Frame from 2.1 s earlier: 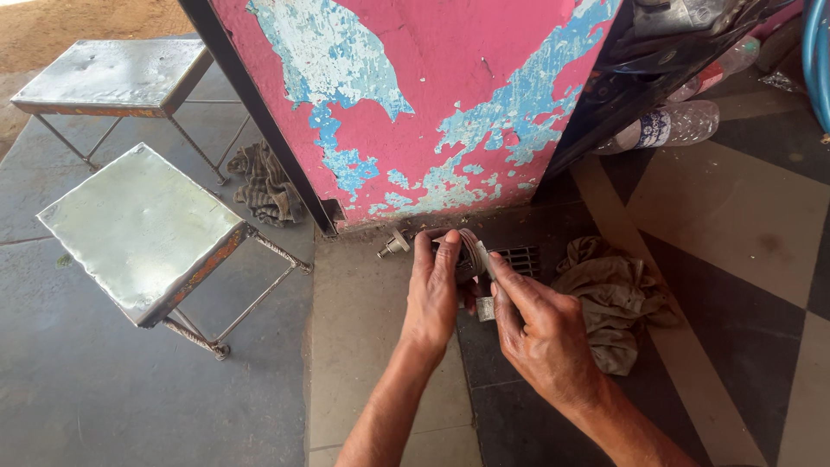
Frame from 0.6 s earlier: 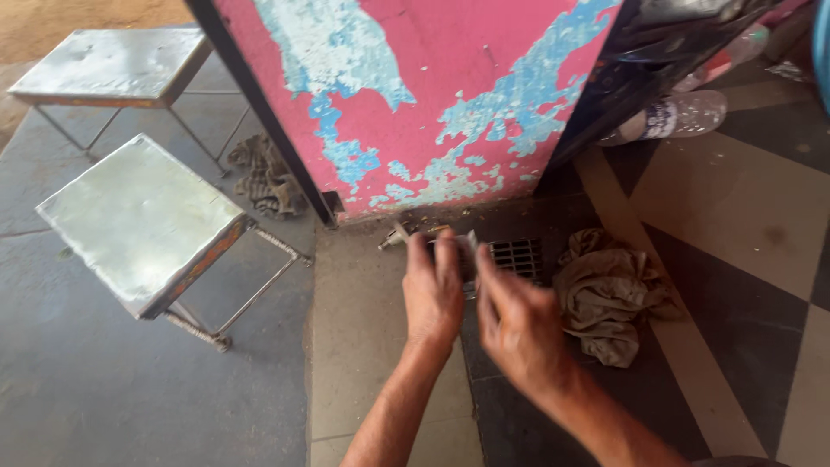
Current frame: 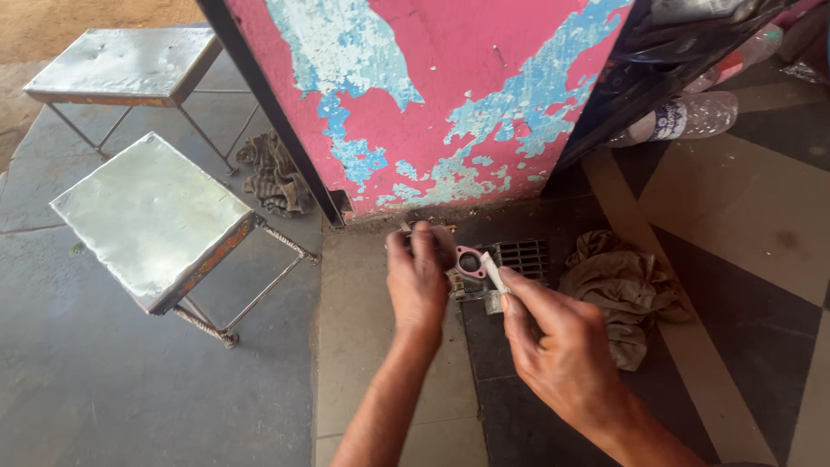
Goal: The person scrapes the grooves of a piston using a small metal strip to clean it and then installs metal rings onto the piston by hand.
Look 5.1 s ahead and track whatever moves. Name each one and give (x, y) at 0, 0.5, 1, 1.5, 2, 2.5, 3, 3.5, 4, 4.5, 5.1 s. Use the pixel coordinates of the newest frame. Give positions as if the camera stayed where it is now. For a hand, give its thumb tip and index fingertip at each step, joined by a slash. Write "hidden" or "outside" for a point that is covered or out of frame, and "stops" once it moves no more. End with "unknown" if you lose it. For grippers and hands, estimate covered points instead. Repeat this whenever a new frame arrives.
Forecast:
grooved metal piston: (434, 246) (446, 243) (410, 253) (390, 268) (388, 254) (376, 225) (464, 265) (475, 250) (474, 245) (479, 247) (497, 240)
small flat metal strip: (494, 274) (513, 267) (552, 233) (551, 232) (549, 233) (544, 235) (511, 255) (511, 251) (508, 254) (505, 253) (516, 238)
left hand: (422, 221)/(426, 238) (420, 214)/(453, 227) (428, 267)/(403, 229) (407, 282)/(388, 250) (401, 270)/(382, 243) (347, 206)/(367, 202) (440, 248)/(460, 244) (454, 233)/(478, 236) (451, 227)/(477, 234) (468, 234)/(482, 232) (480, 226)/(502, 226)
right hand: (506, 297)/(505, 267) (536, 279)/(514, 272) (560, 241)/(555, 217) (563, 242)/(554, 221) (561, 244)/(552, 224) (557, 246)/(543, 229) (526, 278)/(514, 254) (523, 281)/(517, 244) (518, 280)/(511, 246) (515, 281)/(511, 246) (527, 268)/(522, 235)

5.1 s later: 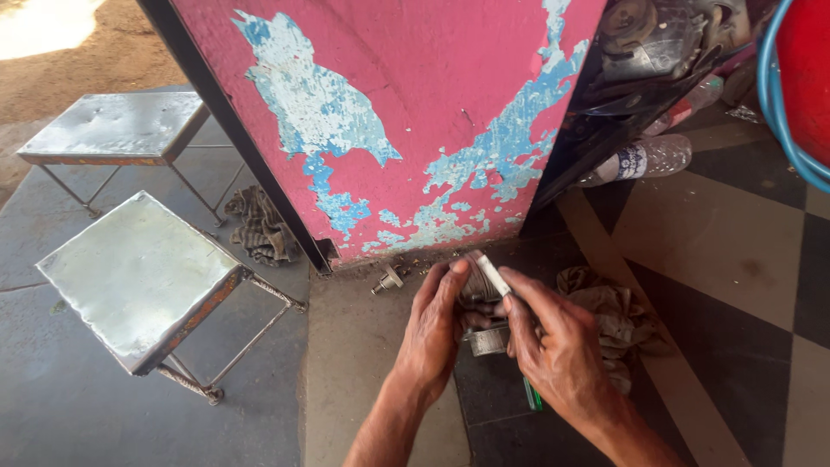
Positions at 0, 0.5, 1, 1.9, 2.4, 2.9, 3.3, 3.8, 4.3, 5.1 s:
grooved metal piston: (476, 279) (455, 265) (454, 268) (455, 275) (466, 280) (480, 288) (479, 287) (480, 288) (454, 280) (451, 283)
small flat metal strip: (494, 276) (495, 256) (488, 267) (485, 278) (488, 267) (492, 265) (497, 273) (495, 271) (486, 287) (478, 281)
left hand: (459, 266)/(481, 264) (461, 275)/(460, 243) (465, 268)/(456, 248) (475, 280)/(458, 254) (487, 291)/(461, 252) (489, 303)/(476, 256) (491, 305)/(477, 255) (486, 311)/(478, 266) (476, 281)/(451, 261) (462, 278)/(450, 274)
right hand: (506, 305)/(500, 273) (506, 279)/(500, 248) (497, 293)/(492, 263) (492, 303)/(487, 264) (498, 290)/(493, 262) (505, 289)/(500, 261) (509, 292)/(503, 265) (510, 293)/(501, 269) (495, 304)/(491, 272) (487, 300)/(485, 267)

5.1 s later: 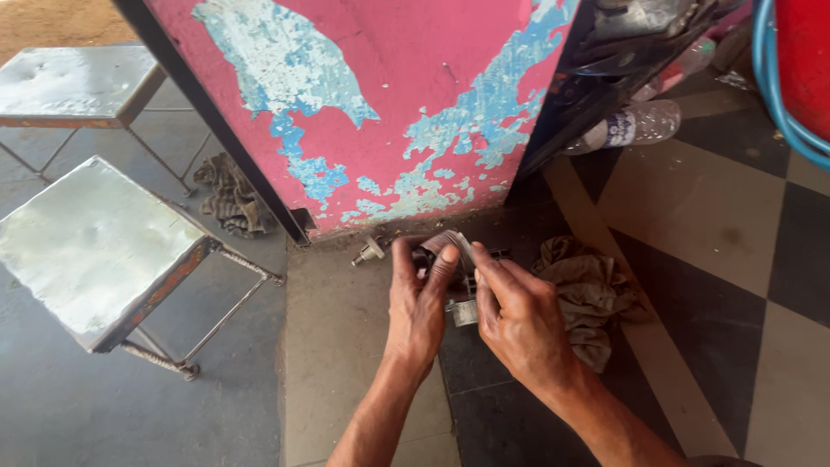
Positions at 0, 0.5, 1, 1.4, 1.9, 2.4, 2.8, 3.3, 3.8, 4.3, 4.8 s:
small flat metal strip: (469, 253) (471, 254) (474, 252) (477, 257) (472, 239) (466, 245) (465, 242) (463, 269) (468, 263) (465, 242) (464, 243)
left hand: (452, 251)/(440, 246) (448, 244)/(441, 245) (446, 242)/(445, 243) (432, 229)/(439, 233) (456, 242)/(455, 242) (453, 246)/(446, 248) (454, 245)/(446, 244) (422, 228)/(429, 239) (423, 228)/(438, 235) (447, 239)/(453, 238) (448, 241)/(452, 243)
right hand: (479, 273)/(477, 239) (477, 281)/(474, 242) (481, 279)/(477, 244) (485, 284)/(482, 248) (477, 275)/(472, 232) (475, 283)/(469, 242) (473, 280)/(470, 241) (475, 301)/(465, 265) (479, 289)/(474, 254) (475, 278)/(471, 239) (470, 279)/(467, 244)

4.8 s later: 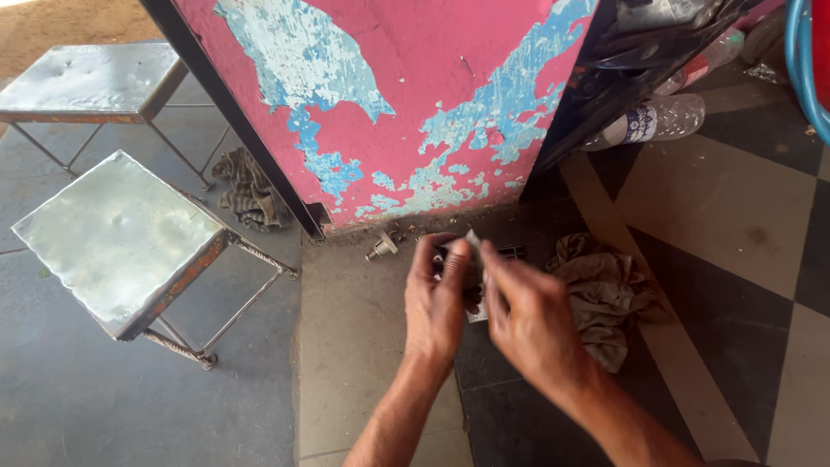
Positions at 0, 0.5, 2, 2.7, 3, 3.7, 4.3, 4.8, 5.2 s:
grooved metal piston: (459, 262) (454, 261) (457, 253) (463, 248) (461, 248) (461, 249) (447, 243) stops
small flat metal strip: (476, 245) (474, 261) (482, 238) (492, 242) (486, 248) (486, 251) (473, 264) (489, 252) (476, 260)
left hand: (460, 243)/(464, 245) (453, 244)/(455, 244) (454, 246)/(454, 233) (455, 245)/(459, 225) (453, 243)/(460, 225) (445, 236)/(459, 242) (440, 231)/(440, 238) (418, 223)/(443, 232) (430, 229)/(445, 217)
right hand: (481, 280)/(479, 246) (482, 285)/(478, 246) (488, 250)/(487, 224) (499, 264)/(495, 236) (493, 270)/(491, 241) (494, 278)/(493, 245) (479, 296)/(478, 256) (498, 279)/(497, 247) (486, 286)/(482, 253)

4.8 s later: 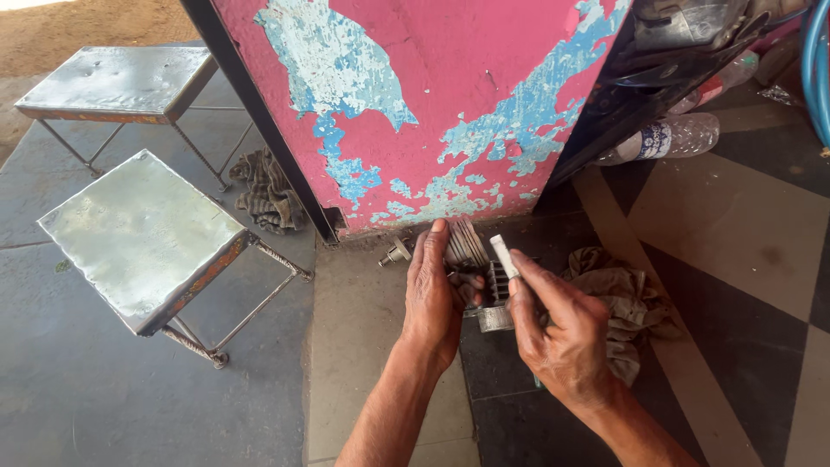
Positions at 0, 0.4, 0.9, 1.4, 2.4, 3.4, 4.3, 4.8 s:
grooved metal piston: (460, 245) (464, 247) (468, 253) (472, 260) (486, 262) (479, 260) (473, 266) (471, 264)
left hand: (435, 227)/(458, 236) (446, 233)/(460, 222) (477, 239)/(470, 235) (473, 246)/(471, 244) (482, 250)/(482, 242) (493, 264)/(469, 235) (486, 260)/(468, 250) (468, 248)/(464, 253)

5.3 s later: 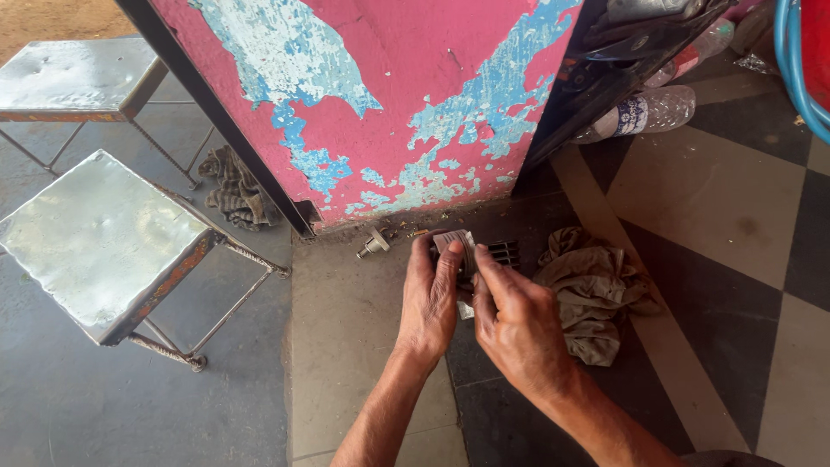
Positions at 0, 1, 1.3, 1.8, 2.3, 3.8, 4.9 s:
grooved metal piston: (453, 254) (441, 254) (441, 255) (447, 253) (443, 257) (419, 252) (353, 270)
small flat metal strip: (473, 253) (461, 246) (459, 245) (459, 242) (458, 242) (479, 255) (531, 224)
left hand: (452, 242)/(446, 235) (445, 240)/(435, 256) (444, 237)/(433, 255) (445, 236)/(432, 247) (445, 239)/(428, 250) (401, 229)/(416, 240) (373, 273)/(344, 261)
right hand: (478, 281)/(480, 248) (469, 275)/(467, 241) (469, 274)/(469, 241) (469, 262)/(466, 238) (466, 265)/(461, 239) (496, 293)/(486, 262) (547, 237)/(536, 226)

